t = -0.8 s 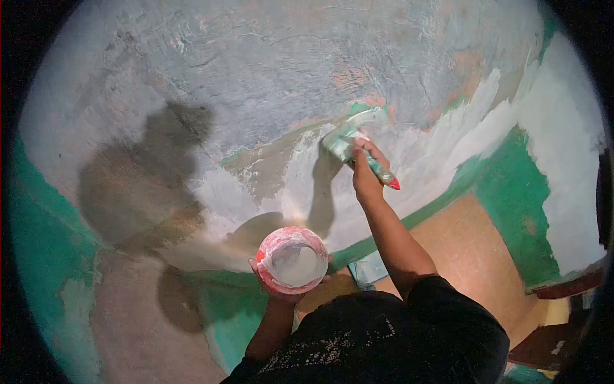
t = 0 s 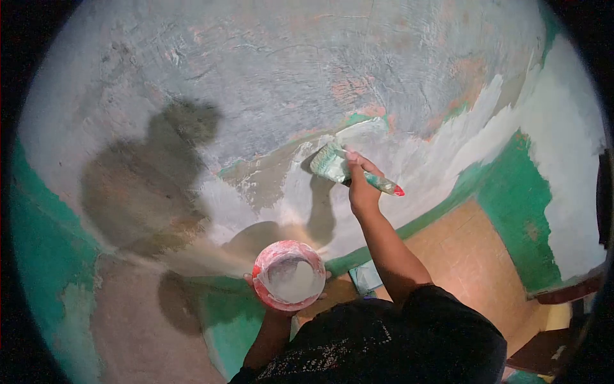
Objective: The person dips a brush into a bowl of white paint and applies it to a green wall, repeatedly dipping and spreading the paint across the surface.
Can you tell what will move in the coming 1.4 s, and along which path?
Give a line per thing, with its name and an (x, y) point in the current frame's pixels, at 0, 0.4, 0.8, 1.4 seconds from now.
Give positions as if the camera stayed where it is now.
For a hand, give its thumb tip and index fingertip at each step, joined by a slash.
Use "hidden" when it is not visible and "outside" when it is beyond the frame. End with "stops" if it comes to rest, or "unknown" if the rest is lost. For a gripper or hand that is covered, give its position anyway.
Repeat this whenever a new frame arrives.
paint brush with red-tipped handle: (350, 170) (349, 166) (338, 172) (347, 163)
left hand: (246, 275)/(294, 250) (242, 283)/(284, 248) (247, 290)/(286, 256) (242, 285)/(279, 260)

